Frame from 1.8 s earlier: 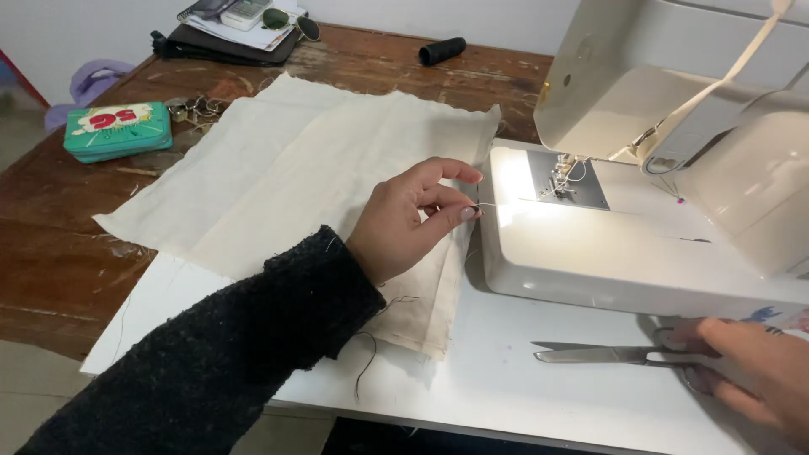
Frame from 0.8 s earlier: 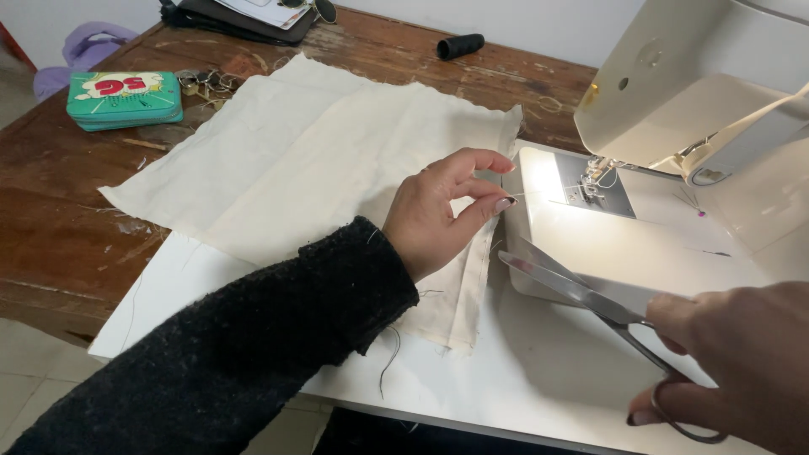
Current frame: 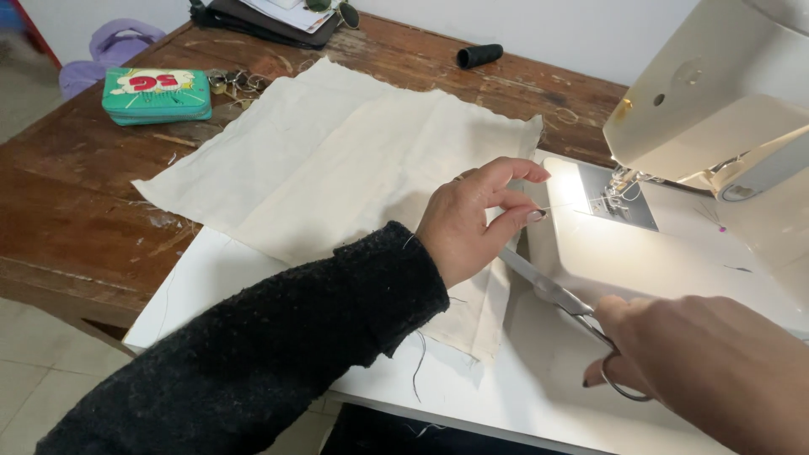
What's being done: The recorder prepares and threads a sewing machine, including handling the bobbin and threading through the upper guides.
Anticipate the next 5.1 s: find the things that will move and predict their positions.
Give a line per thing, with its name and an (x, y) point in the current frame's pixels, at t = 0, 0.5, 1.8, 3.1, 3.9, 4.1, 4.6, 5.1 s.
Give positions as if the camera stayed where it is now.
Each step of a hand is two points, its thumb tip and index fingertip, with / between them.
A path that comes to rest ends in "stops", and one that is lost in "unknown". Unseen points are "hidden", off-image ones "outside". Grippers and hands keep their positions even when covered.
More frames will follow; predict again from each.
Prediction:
metal scissors: (569, 303) (656, 371) (689, 377) stops
white plastic extension table: (632, 265) (632, 265) (640, 269) (422, 127) (442, 128) stops
white hinged bobbin cover: hidden hidden hidden (630, 226) (630, 226) (627, 245) (574, 262) (574, 262)
white thread strand: (556, 209) (576, 217) (701, 329) hidden (658, 218) (672, 211) (673, 212) (668, 205)
left hand: (529, 215)/(538, 175) (571, 237)/(578, 217) (621, 282)/(612, 230) (392, 98)/(377, 117) (561, 255)/(566, 171) (547, 285)/(572, 199) (564, 277)/(577, 222) (578, 279)/(571, 226)
right hand: (594, 379)/(629, 341) (739, 397)/(704, 384) (743, 313)/(742, 311) outside (716, 285)/(711, 265) (742, 257)/(746, 236) (734, 244)/(742, 226) (744, 242)/(751, 231)

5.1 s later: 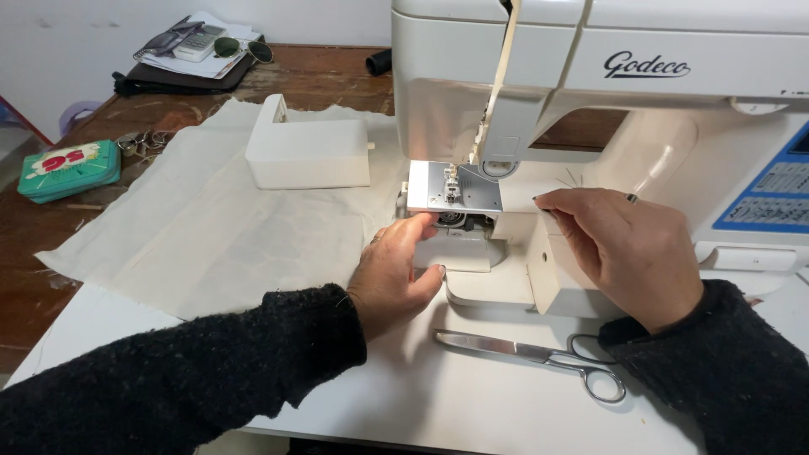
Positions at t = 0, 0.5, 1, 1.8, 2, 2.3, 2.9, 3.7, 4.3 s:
metal bobbin case: (450, 220) (447, 222) (449, 241) (420, 295) (400, 285) (394, 280) (373, 278) stops
metal bobbin with dark thread: hidden hidden hidden (361, 325) (361, 325) (361, 325) (384, 305) (417, 277) (392, 264)
white thread strand: (506, 185) (493, 185) (485, 185) (473, 184) (473, 184) (473, 184) (473, 184) (462, 200) (444, 235)
left hand: (438, 272)/(431, 220) (447, 229)/(443, 228) (440, 259)/(436, 260) (407, 300)/(401, 297) (397, 281)/(383, 280) (393, 285)/(380, 279) (383, 336)/(383, 325) (424, 290)/(441, 263) (410, 275)/(419, 248)
right hand: (555, 212)/(553, 201) (549, 218)/(550, 207) (555, 223)/(547, 207) (448, 327)/(437, 288) (447, 330)/(434, 302) (439, 344)/(428, 319) (447, 340)/(431, 310) (462, 207)/(481, 187) (460, 284)/(448, 258)

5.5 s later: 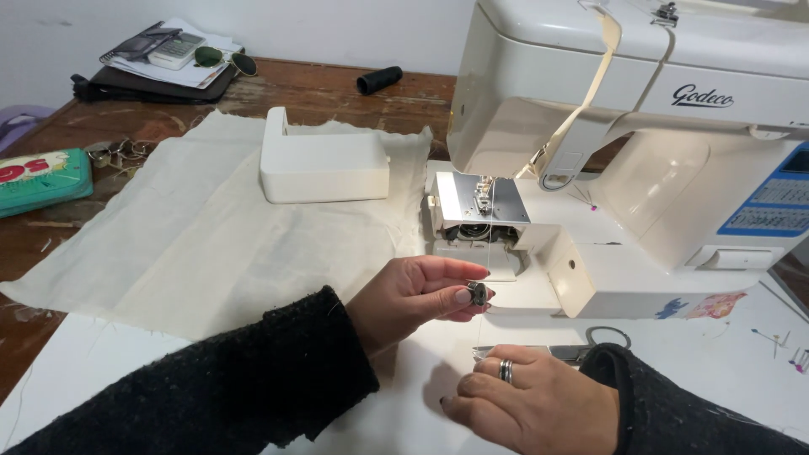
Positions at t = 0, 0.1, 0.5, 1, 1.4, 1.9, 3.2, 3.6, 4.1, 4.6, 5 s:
metal bobbin with dark thread: (477, 293) (477, 296) (481, 289) (472, 275) (467, 269) (473, 272) (470, 265) (479, 276) (476, 276) (486, 268) (490, 302)
white thread strand: (488, 272) (487, 270) (487, 249) (484, 237) (479, 237) (477, 238) (474, 239) (483, 244) (482, 236) stops
left hand: (465, 290)/(484, 276) (467, 292)/(482, 280) (475, 293)/(484, 280) (462, 283)/(473, 258) (460, 276)/(463, 255) (466, 283)/(475, 265) (458, 270)/(435, 249) (468, 282)/(444, 261) (467, 278)/(442, 251) (476, 301)/(471, 249) (478, 317)/(496, 281)
right hand: (478, 416)/(454, 401) (471, 422)/(447, 408) (522, 260)/(511, 258) (498, 262)/(495, 244) (485, 294)/(477, 273) (491, 285)/(488, 269) (483, 304)/(478, 287) (502, 260)/(505, 249) (483, 288)/(480, 262) (487, 285)/(489, 256) (498, 302)/(484, 300)

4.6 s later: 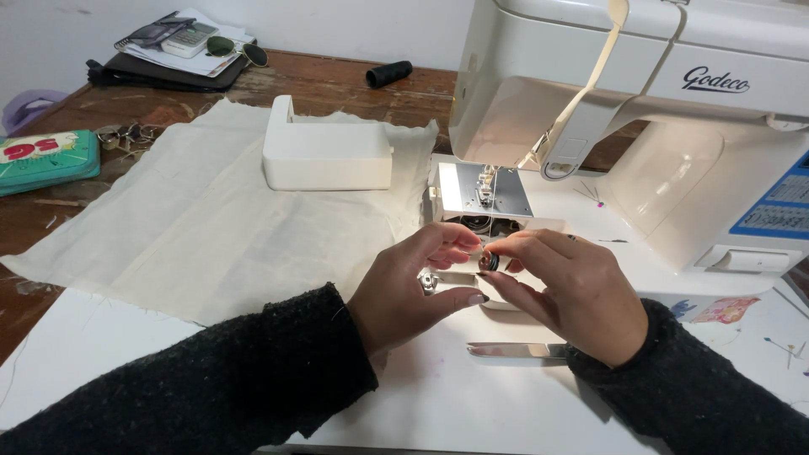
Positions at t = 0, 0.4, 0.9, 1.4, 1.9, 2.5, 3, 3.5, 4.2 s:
metal bobbin with dark thread: (489, 262) (493, 298) (527, 264) (556, 255) (664, 402) outside outside outside outside
white thread strand: (489, 230) (490, 230) (502, 222) hidden hidden outside outside outside outside
left hand: (479, 298)/(474, 242) (480, 315)/(501, 276) (514, 280)/(529, 248) (535, 257)/(543, 244) (580, 414)/(564, 404) outside/(779, 205) outside outside outside
right hand: (490, 280)/(494, 250) (502, 300)/(487, 297) (560, 265)/(545, 256) (571, 264)/(573, 226) (715, 439)/(715, 395) outside outside outside outside

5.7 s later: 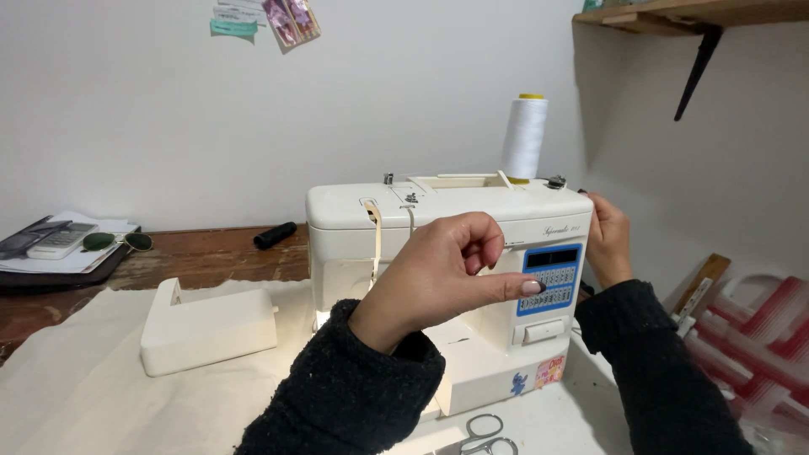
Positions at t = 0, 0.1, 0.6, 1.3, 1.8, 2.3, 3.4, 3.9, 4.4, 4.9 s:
left hand: (534, 291)/(483, 271) (534, 290)/(480, 266) (528, 275)/(461, 254) (524, 267)/(461, 247) (524, 266)/(460, 242) (523, 269)/(461, 245) (531, 293)/(479, 265) (534, 301)/(479, 270) (539, 307)/(486, 271) (540, 314)/(486, 275)
right hand: (584, 199)/(570, 200) (590, 201)/(573, 206) (587, 185)/(564, 207) (590, 199)/(568, 210) (584, 185)/(560, 206) (612, 149)/(582, 163) (587, 156)/(570, 172) (585, 157)/(569, 172) (580, 158)/(562, 169) (578, 158)/(564, 170)

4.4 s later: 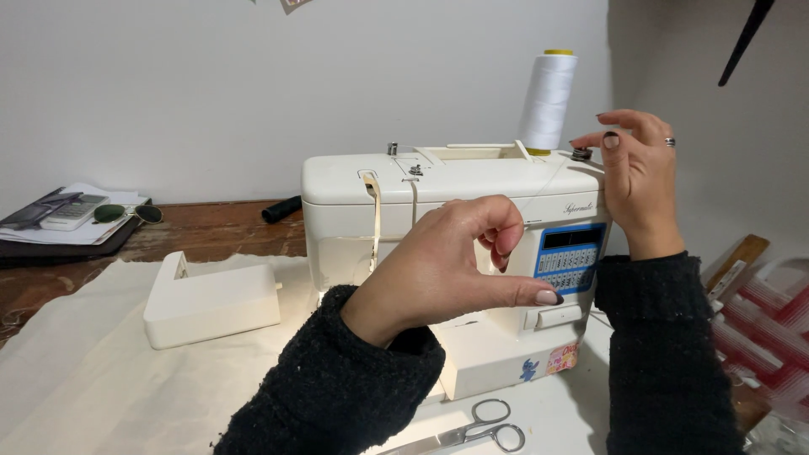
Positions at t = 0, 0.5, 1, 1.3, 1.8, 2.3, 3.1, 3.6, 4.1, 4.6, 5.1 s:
left hand: (552, 302)/(494, 259) (553, 309)/(494, 263) (553, 315)/(499, 265) (555, 316)/(512, 251) (556, 342)/(522, 266) (555, 331)/(523, 255) (559, 338)/(528, 253) (558, 338)/(527, 255) (561, 344)/(527, 263) (557, 343)/(526, 259) (559, 352)/(527, 268)

